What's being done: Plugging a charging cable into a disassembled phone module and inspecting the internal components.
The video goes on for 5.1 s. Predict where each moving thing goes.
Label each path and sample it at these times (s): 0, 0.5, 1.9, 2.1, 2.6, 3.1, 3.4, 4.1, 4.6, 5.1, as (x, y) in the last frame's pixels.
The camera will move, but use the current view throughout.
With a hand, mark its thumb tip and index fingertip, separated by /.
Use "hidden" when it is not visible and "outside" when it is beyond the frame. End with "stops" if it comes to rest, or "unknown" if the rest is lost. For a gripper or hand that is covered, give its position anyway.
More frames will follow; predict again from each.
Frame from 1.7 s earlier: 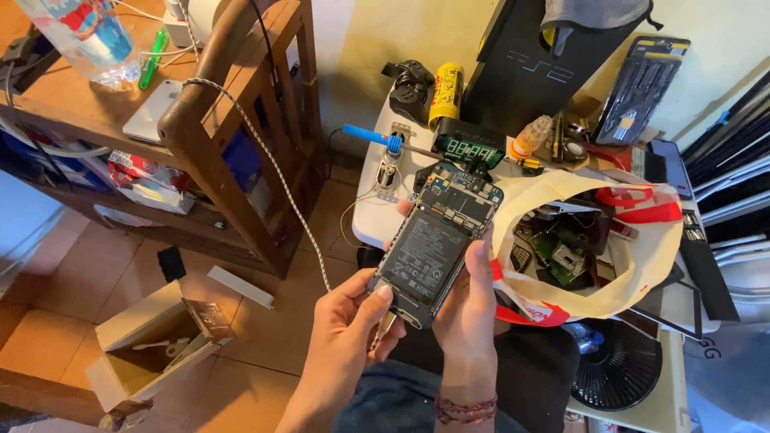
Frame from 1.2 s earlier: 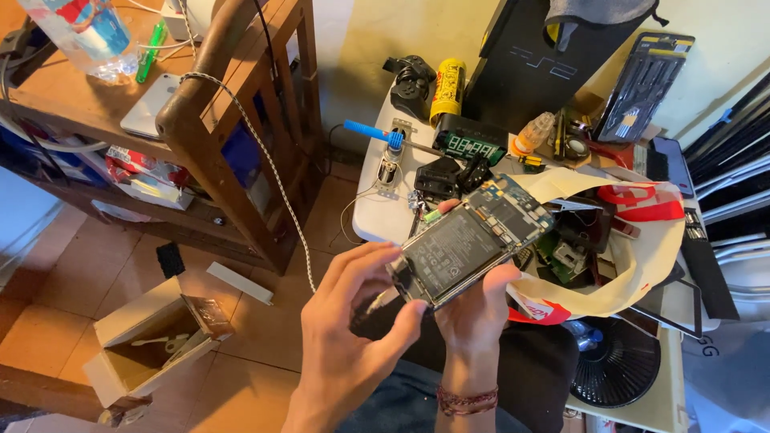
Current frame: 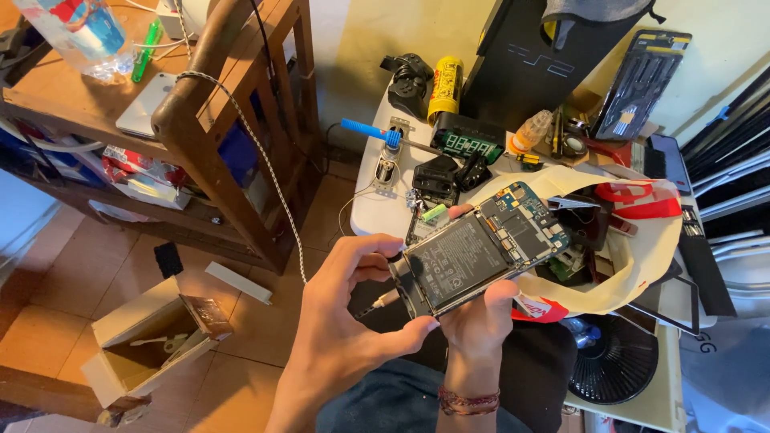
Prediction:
disassembled smartphone: (479, 251) (466, 262) (468, 253) (470, 254) (460, 245) (492, 243) (526, 248) (485, 245) (507, 244) (530, 247)
braided charging cable: (274, 183) (275, 180) (271, 181) (270, 181) (275, 181) (274, 182) (260, 177) (279, 183) (286, 183) (291, 184)
small black phone speaker cover: (409, 289) (402, 298) (408, 294) (410, 296) (409, 288) (441, 272) (483, 269) (424, 284) (443, 271) (448, 267)
left hand: (427, 321)/(400, 251) (420, 334)/(408, 260) (422, 295)/(415, 289) (425, 299)/(417, 289) (420, 287)/(405, 266) (412, 292)/(409, 303) (362, 275)/(361, 287) (448, 314)/(404, 264) (460, 290)/(429, 252) (467, 281)/(432, 263)
right hand: (510, 289)/(473, 212) (478, 310)/(515, 212) (489, 255)/(477, 217) (491, 255)/(495, 222) (479, 243)/(460, 215) (511, 236)/(511, 214) (551, 238)/(540, 217) (492, 246)/(506, 216) (521, 246)/(533, 217) (534, 258)/(552, 231)

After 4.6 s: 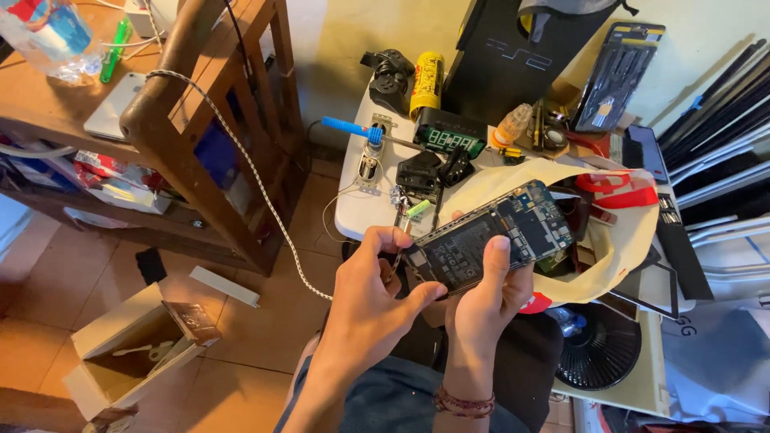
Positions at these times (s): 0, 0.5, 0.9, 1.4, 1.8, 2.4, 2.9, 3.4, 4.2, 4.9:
disassembled smartphone: (486, 238) (508, 241) (519, 243) (537, 247) (534, 247) (524, 246) (506, 242) (509, 244) (516, 243) (515, 245)
braided charging cable: (260, 184) (266, 185) (276, 185) (285, 189) (282, 189) (274, 189) (281, 189) (279, 189) stops
small black phone speaker cover: (423, 268) (429, 264) (443, 265) (454, 279) (446, 276) (429, 279) (424, 274) (424, 282) (429, 276) (426, 284)
left hand: (441, 286)/(409, 249) (448, 277)/(413, 260) (459, 279)/(426, 257) (452, 274)/(431, 239) (431, 263)/(449, 264) (428, 277)/(446, 268) (445, 276)/(439, 258) (455, 286)/(451, 267) (458, 283)/(445, 250) (452, 285)/(455, 268)
right hand: (500, 240)/(511, 211) (512, 251)/(530, 224) (539, 248)/(548, 224) (565, 251)/(570, 232) (557, 250)/(561, 233) (547, 235)/(548, 219) (527, 234)/(527, 218) (531, 243)/(536, 220) (534, 232)/(540, 217) (535, 242)/(541, 220)

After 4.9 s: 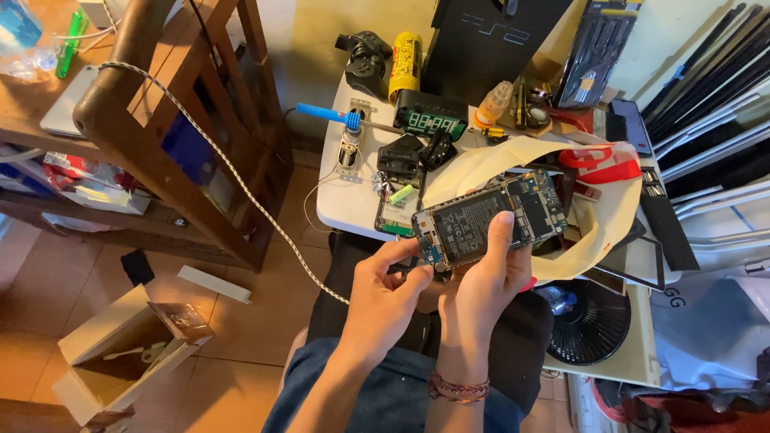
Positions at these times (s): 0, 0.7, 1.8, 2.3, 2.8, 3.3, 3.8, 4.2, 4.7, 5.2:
disassembled smartphone: (490, 223) (496, 226) (475, 225) (474, 219) (459, 220) (461, 220) (462, 221) (440, 209) (447, 194) (461, 199)
small black phone speaker cover: (403, 267) (395, 240) (397, 243) (411, 257) (410, 260) (413, 255) (417, 259) (397, 251) (403, 231) (448, 229)
left hand: (428, 266)/(432, 249) (387, 246)/(397, 210) (376, 239)/(378, 229) (392, 250)/(392, 239) (405, 246)/(389, 231) (412, 240)/(391, 229) (417, 249)/(403, 238) (396, 242)/(392, 249) (367, 235)/(387, 221) (425, 258)/(418, 252)
right hand: (508, 217)/(516, 195) (519, 217)/(522, 202) (496, 205)/(480, 200) (491, 200)/(485, 196) (472, 205)/(468, 195) (480, 211)/(482, 205) (472, 201)/(490, 201) (413, 238)/(429, 209) (411, 238)/(423, 232) (459, 236)/(452, 237)

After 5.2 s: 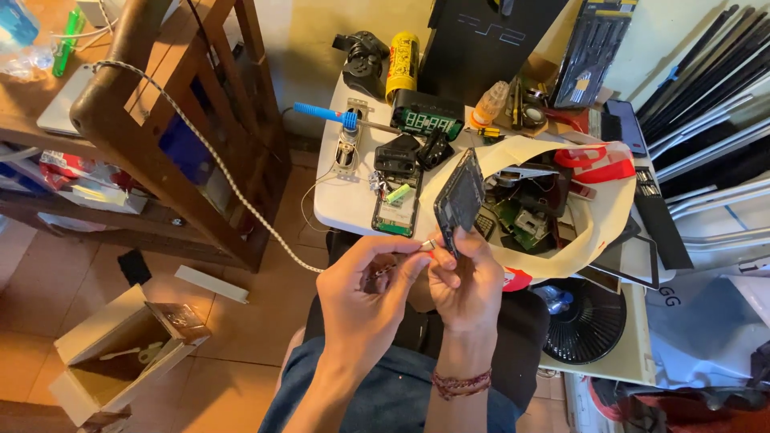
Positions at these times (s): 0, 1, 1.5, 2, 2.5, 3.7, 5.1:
disassembled smartphone: (460, 198) (463, 198) (457, 194) (468, 196) (478, 197) (441, 203) (412, 231)
small black phone speaker cover: (446, 229) (436, 227) (415, 231) (422, 228) (428, 233) (398, 255) (391, 294)
left hand: (424, 256)/(416, 250) (416, 251)/(417, 245) (400, 256)/(401, 244) (409, 257)/(409, 242) (396, 257)/(404, 265) (378, 261)/(389, 217) (423, 213)/(422, 209)
right hand: (457, 235)/(450, 236) (448, 228)/(449, 217) (423, 237)/(436, 223) (430, 236)/(438, 224) (428, 243)/(439, 230) (402, 262)/(409, 241) (391, 303)/(391, 287)

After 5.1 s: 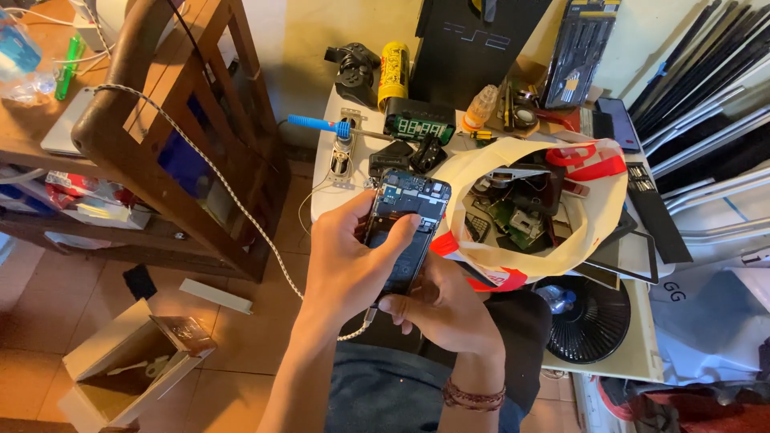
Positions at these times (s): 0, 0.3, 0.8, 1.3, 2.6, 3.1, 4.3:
disassembled smartphone: (403, 235) (404, 232) (402, 236) (401, 236) (440, 217) (444, 218) (483, 273)
small black phone speaker cover: (385, 297) (386, 295) hidden hidden (395, 274) (395, 263) hidden
left hand: (411, 217)/(411, 212) (406, 218)/(409, 217) (424, 226)/(420, 214) (399, 223)/(387, 245) (404, 298)/(395, 283) (401, 281)/(393, 281) (392, 277)/(402, 288)
right hand: (387, 306)/(386, 290) (386, 307)/(387, 294) (382, 302)/(395, 293) (379, 303)/(388, 284) (406, 280)/(414, 240) (415, 255)/(435, 206) (493, 298)/(507, 190)

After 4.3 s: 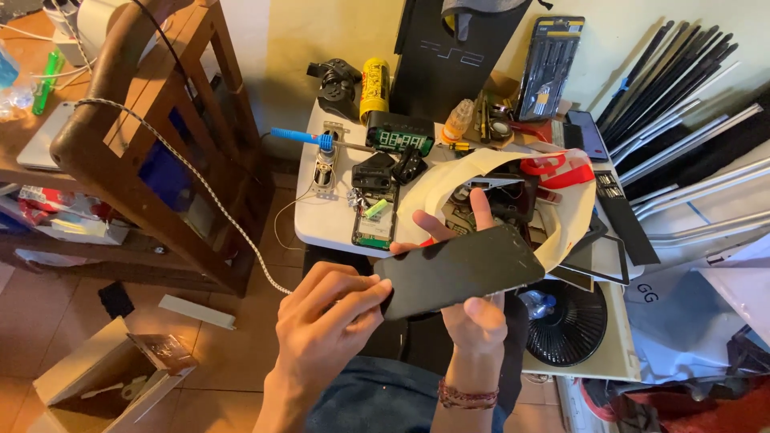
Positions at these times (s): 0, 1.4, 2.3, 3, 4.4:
disassembled smartphone: (458, 272) (478, 286) (450, 268) (422, 238) (432, 236)
left hand: (373, 279)/(382, 289) (388, 286)/(396, 302) (400, 289)/(387, 286) (393, 296)/(357, 300) (402, 302)/(372, 308)
right hand: (467, 294)/(480, 195) (489, 324)/(505, 206) (461, 278)/(494, 194) (434, 249)/(465, 237) (441, 258)/(472, 239)

